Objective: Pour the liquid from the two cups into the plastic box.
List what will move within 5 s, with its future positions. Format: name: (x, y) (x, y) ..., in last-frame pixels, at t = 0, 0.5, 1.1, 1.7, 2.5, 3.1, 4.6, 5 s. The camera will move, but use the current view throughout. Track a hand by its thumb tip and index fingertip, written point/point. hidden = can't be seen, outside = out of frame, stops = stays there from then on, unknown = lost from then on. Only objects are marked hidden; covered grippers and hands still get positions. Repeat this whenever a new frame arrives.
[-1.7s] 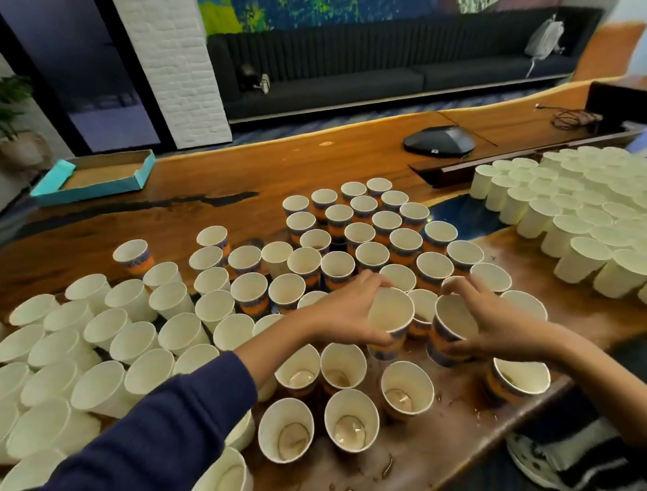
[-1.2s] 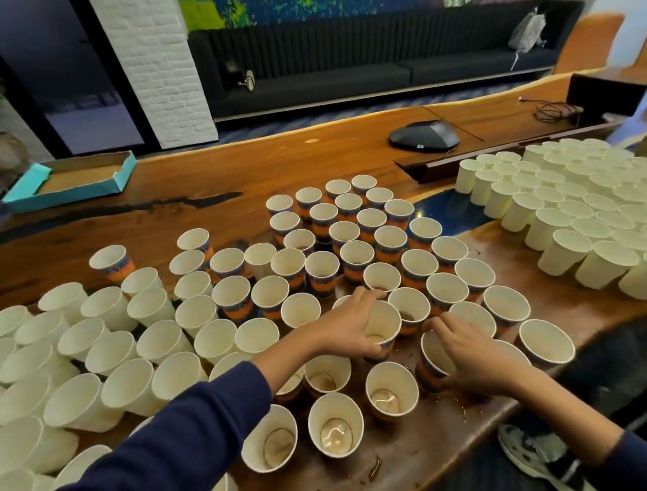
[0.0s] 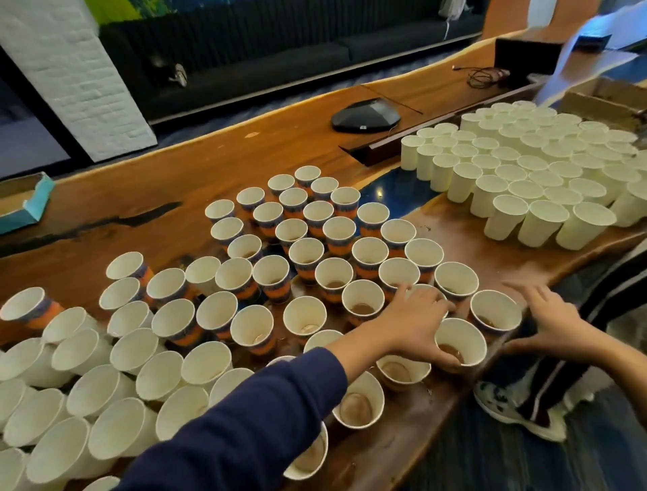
blue and orange paper cup: (458, 346) (466, 346) (470, 329) (234, 310) outside outside outside outside
blue and orange paper cup: (492, 316) (490, 314) (510, 309) (326, 275) outside outside outside outside
left hand: (457, 360)/(450, 305) (461, 371)/(460, 314) (483, 338)/(464, 279) (288, 287)/(248, 231) outside outside outside outside
right hand: (491, 349)/(498, 277) (474, 343)/(491, 290) (484, 327)/(509, 287) (303, 320)/(340, 230) outside outside outside outside

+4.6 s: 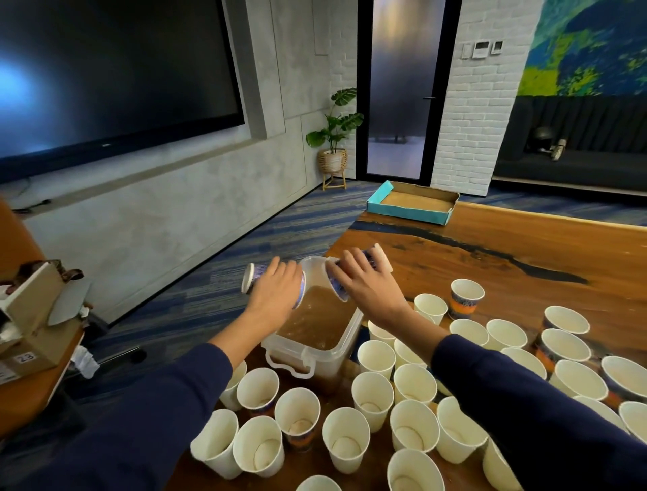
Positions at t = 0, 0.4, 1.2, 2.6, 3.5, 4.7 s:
blue and orange paper cup: (275, 282) (263, 285) (275, 296) (642, 301) (626, 340) (635, 350)
blue and orange paper cup: (358, 270) (357, 271) (366, 274) outside outside outside
left hand: (288, 298)/(296, 259) (278, 301)/(285, 262) (295, 310)/(299, 266) outside/(620, 279) (636, 348)/(615, 301) outside
right hand: (369, 313)/(337, 274) (365, 312)/(332, 270) (353, 301)/(341, 256) outside outside outside

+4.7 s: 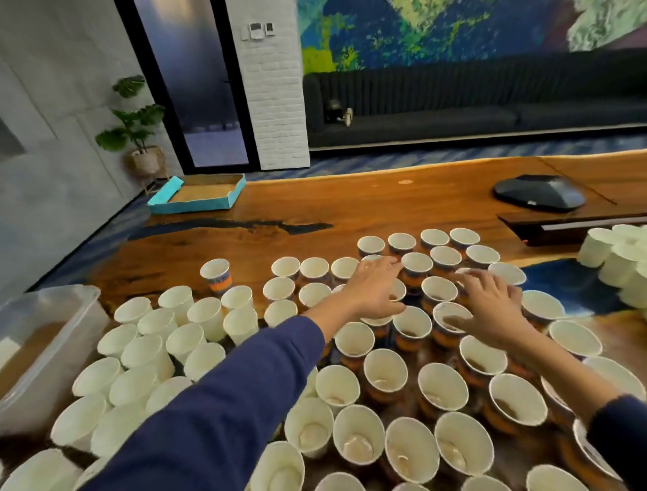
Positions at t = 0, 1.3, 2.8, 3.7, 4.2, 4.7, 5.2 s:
blue and orange paper cup: (481, 361) (486, 364) outside outside outside outside outside
blue and orange paper cup: (514, 406) (513, 403) (36, 337) (2, 324) outside outside (12, 304)
left hand: (407, 301)/(404, 259) (488, 377)/(486, 331) (4, 334)/outside outside outside outside outside
right hand: (439, 309)/(451, 269) (497, 410)/(507, 359) outside/(50, 294) outside outside (4, 347)/outside (35, 359)/outside

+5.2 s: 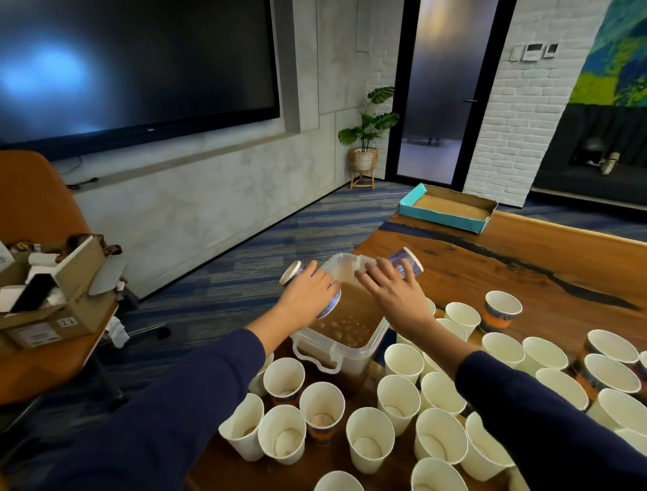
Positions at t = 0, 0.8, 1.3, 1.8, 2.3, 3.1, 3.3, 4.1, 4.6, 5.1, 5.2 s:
blue and orange paper cup: (311, 289) (340, 280) (540, 340) outside outside outside outside outside outside hidden hidden
blue and orange paper cup: (393, 272) (407, 272) (646, 369) outside outside outside outside outside outside hidden hidden
blue and orange paper cup: outside outside outside outside outside outside outside outside outside outside (637, 354)
left hand: (315, 304)/(331, 276) (366, 285)/(340, 257) (578, 356)/(541, 275) outside outside outside outside outside outside outside outside/(613, 286)
right hand: (386, 325)/(361, 284) (389, 285)/(398, 237) (608, 375)/(634, 304) outside outside outside outside outside outside outside outside

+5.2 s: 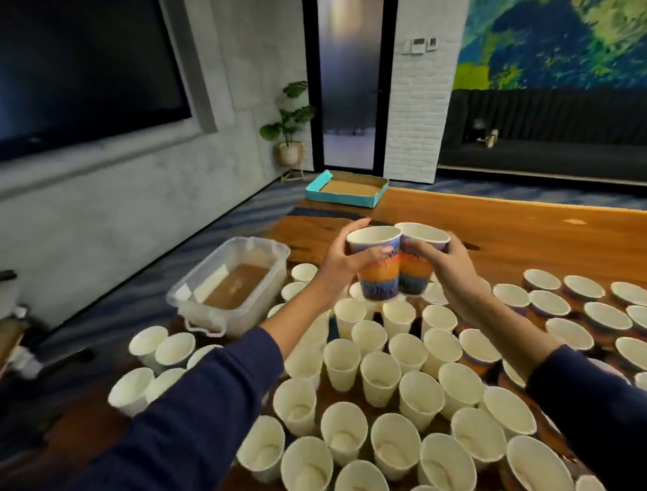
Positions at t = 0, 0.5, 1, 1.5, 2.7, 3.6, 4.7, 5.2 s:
blue and orange paper cup: (376, 262) (227, 276) (195, 275) (178, 279) (181, 262) (248, 262) outside outside
blue and orange paper cup: (418, 258) (280, 260) (256, 262) (263, 262) (254, 251) (312, 249) outside outside
left hand: (387, 250)/(371, 222) (246, 270)/(225, 237) (211, 282)/(205, 242) (202, 286)/(206, 244) (191, 275)/(205, 251) (271, 257)/(240, 227) outside outside
right hand: (403, 240)/(420, 230) (257, 261)/(280, 245) (240, 274)/(250, 245) (240, 278)/(243, 245) (256, 288)/(239, 259) (297, 260)/(317, 213) outside outside

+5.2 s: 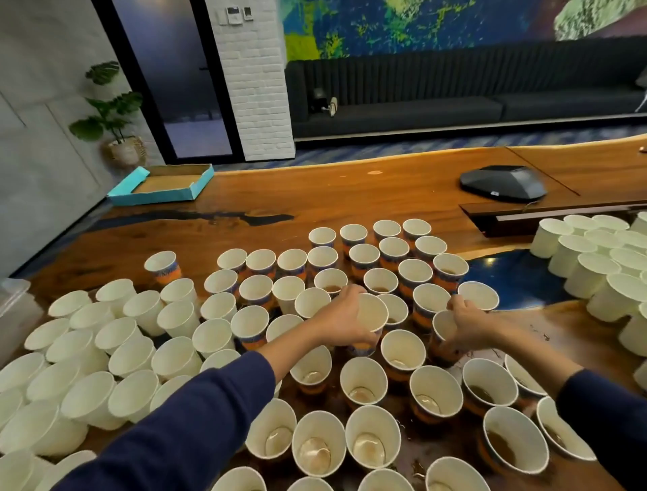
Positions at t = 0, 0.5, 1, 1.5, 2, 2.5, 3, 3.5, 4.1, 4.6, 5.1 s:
blue and orange paper cup: (367, 323) (355, 353) (355, 353) (355, 353) (355, 353) (355, 353) hidden hidden hidden hidden hidden
blue and orange paper cup: (448, 335) (449, 350) (449, 350) (449, 350) (449, 350) hidden hidden hidden hidden hidden hidden
blue and orange paper cup: hidden (349, 314) (349, 314) (350, 313) (338, 292) (261, 256) (11, 295) outside outside outside outside
blue and orange paper cup: (430, 305) (430, 305) (430, 305) (421, 305) (423, 284) (323, 246) (87, 278) outside outside outside outside
left hand: (379, 338)/(367, 291) (367, 320)/(352, 292) (358, 329)/(350, 287) (372, 315)/(348, 292) (357, 294)/(335, 262) (268, 236)/(241, 215) (23, 248)/(18, 240) outside outside outside outside
right hand: (435, 347)/(445, 299) (425, 318)/(436, 294) (419, 314)/(432, 280) (409, 312)/(428, 284) (412, 287)/(434, 259) (308, 249)/(333, 213) (66, 271)/(106, 224) outside outside outside outside

